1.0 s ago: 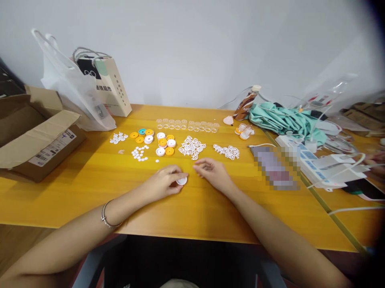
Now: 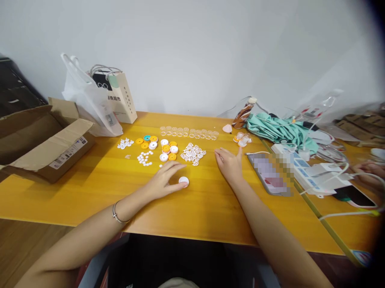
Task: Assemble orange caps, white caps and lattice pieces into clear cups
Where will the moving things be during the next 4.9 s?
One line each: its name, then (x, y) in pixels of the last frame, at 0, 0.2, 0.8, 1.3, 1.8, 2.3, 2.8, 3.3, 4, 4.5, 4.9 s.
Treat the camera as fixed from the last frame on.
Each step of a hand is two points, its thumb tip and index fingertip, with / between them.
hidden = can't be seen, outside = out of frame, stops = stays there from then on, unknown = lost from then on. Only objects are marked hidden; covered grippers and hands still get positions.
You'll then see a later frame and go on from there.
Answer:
small white lattice piece: hidden (212, 155) (193, 161) (185, 164) (188, 170) (190, 171) (190, 171) (191, 171) (194, 141) (191, 147) (194, 143)
white lattice piece: hidden hidden hidden (197, 163) (198, 170) (193, 171) (192, 172) (193, 171) (200, 139) (195, 145) (196, 143)
left hand: (185, 183)/(188, 167) (183, 174)/(187, 164) (195, 160)/(193, 161) (184, 164)/(183, 165) (186, 169)/(187, 167) (187, 170)/(188, 168) (187, 169)/(188, 168) (188, 171)/(189, 170) (188, 147)/(195, 137) (187, 152)/(198, 144) (183, 149)/(194, 145)
right hand: (217, 154)/(213, 153) (215, 154)/(213, 152) (197, 161)/(198, 163) (200, 165)/(196, 166) (200, 169)/(201, 170) (195, 171)/(196, 169) (194, 174)/(190, 168) (193, 174)/(192, 168) (199, 141)/(199, 137) (195, 147)/(195, 145) (199, 139)/(195, 140)

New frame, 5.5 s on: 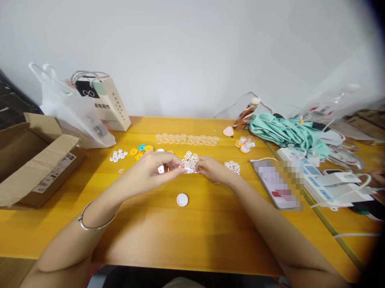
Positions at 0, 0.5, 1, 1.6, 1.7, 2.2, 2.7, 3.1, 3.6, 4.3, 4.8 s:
orange cap with white top: (182, 200) (182, 200) (182, 200) (182, 200) (182, 200) (182, 200) (182, 200) (182, 200) (182, 200) (182, 200) (183, 188)
small white lattice piece: (188, 170) (187, 168) (185, 166) (191, 162) (193, 163) (193, 167) (193, 169) (193, 168) (193, 168) (185, 178) (195, 169)
white lattice piece: hidden hidden hidden (208, 156) (206, 159) (199, 168) (199, 172) (199, 168) (196, 168) (187, 178) (196, 169)
left hand: (182, 170)/(185, 171) (183, 167)/(182, 170) (182, 161)/(179, 167) (185, 155)/(185, 162) (187, 158)/(187, 166) (188, 162)/(189, 170) (188, 164)/(189, 173) (189, 164)/(189, 173) (191, 166)/(189, 170) (185, 181)/(185, 182) (186, 194)/(187, 185)
right hand: (200, 170)/(197, 173) (197, 172)/(194, 172) (194, 179)/(191, 180) (205, 160)/(207, 153) (204, 164)/(207, 155) (196, 175)/(197, 165) (197, 177)/(197, 169) (196, 174)/(196, 165) (194, 176)/(192, 167) (186, 182)/(185, 180) (194, 170)/(193, 166)

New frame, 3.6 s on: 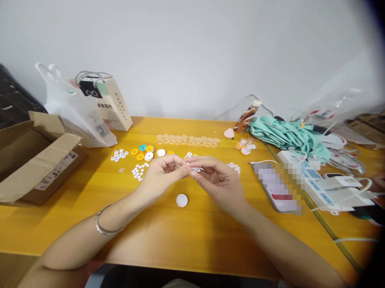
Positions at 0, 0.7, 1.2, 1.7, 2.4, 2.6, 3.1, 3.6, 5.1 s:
orange cap with white top: (182, 200) (182, 200) (183, 189) (185, 180) (186, 183) (185, 183) (184, 184) (185, 185) (186, 191)
small white lattice piece: (194, 169) (185, 179) (195, 170) (189, 174) (188, 180) (187, 181) (186, 183) (185, 183) (187, 189)
white lattice piece: (197, 169) (187, 179) (196, 170) (189, 174) (189, 180) (188, 181) (186, 183) (185, 183) (187, 189)
left hand: (191, 167)/(189, 171) (185, 181)/(185, 182) (186, 195)/(187, 186) (188, 187)/(187, 173) (188, 190)/(188, 174) (188, 190)/(188, 174) (187, 190)/(189, 177) (187, 192)/(188, 179) (191, 199)/(190, 186)
right hand: (194, 176)/(192, 168) (186, 182)/(185, 180) (195, 171)/(193, 167) (189, 177)/(187, 173) (188, 182)/(186, 179) (188, 183)/(186, 181) (186, 185)/(185, 186) (187, 187)/(187, 178) (196, 182)/(197, 170)

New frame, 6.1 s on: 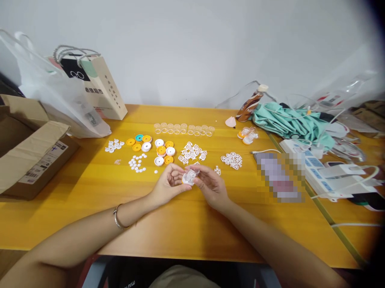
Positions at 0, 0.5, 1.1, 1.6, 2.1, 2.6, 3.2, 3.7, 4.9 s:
orange cap with white top: (188, 179) (186, 179) (188, 179) (188, 179) (189, 180) (188, 180) (186, 171) (188, 178) (185, 181)
clear plastic cup: (191, 174) (189, 174) (191, 175) (191, 175) (191, 175) (190, 175) (185, 166) (184, 171) (184, 172)
left hand: (190, 187)/(183, 174) (190, 186)/(180, 173) (191, 185)/(183, 173) (192, 184)/(186, 175) (187, 181)/(187, 176) (189, 184)/(185, 176) (184, 175)/(184, 168) (182, 177)/(185, 158) (179, 171)/(182, 154)
right hand: (195, 180)/(192, 168) (193, 180)/(190, 169) (194, 176)/(194, 172) (193, 176)/(198, 173) (197, 177)/(199, 173) (195, 177)/(196, 174) (189, 176)/(190, 162) (188, 179)/(184, 169) (190, 178)/(185, 174)

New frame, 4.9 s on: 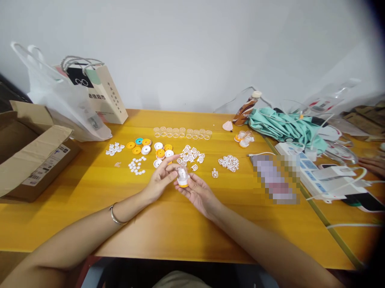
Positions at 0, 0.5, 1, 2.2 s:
left hand: (177, 173)/(180, 156) (180, 177)/(180, 167) (180, 175)/(180, 159) (185, 187)/(190, 176)

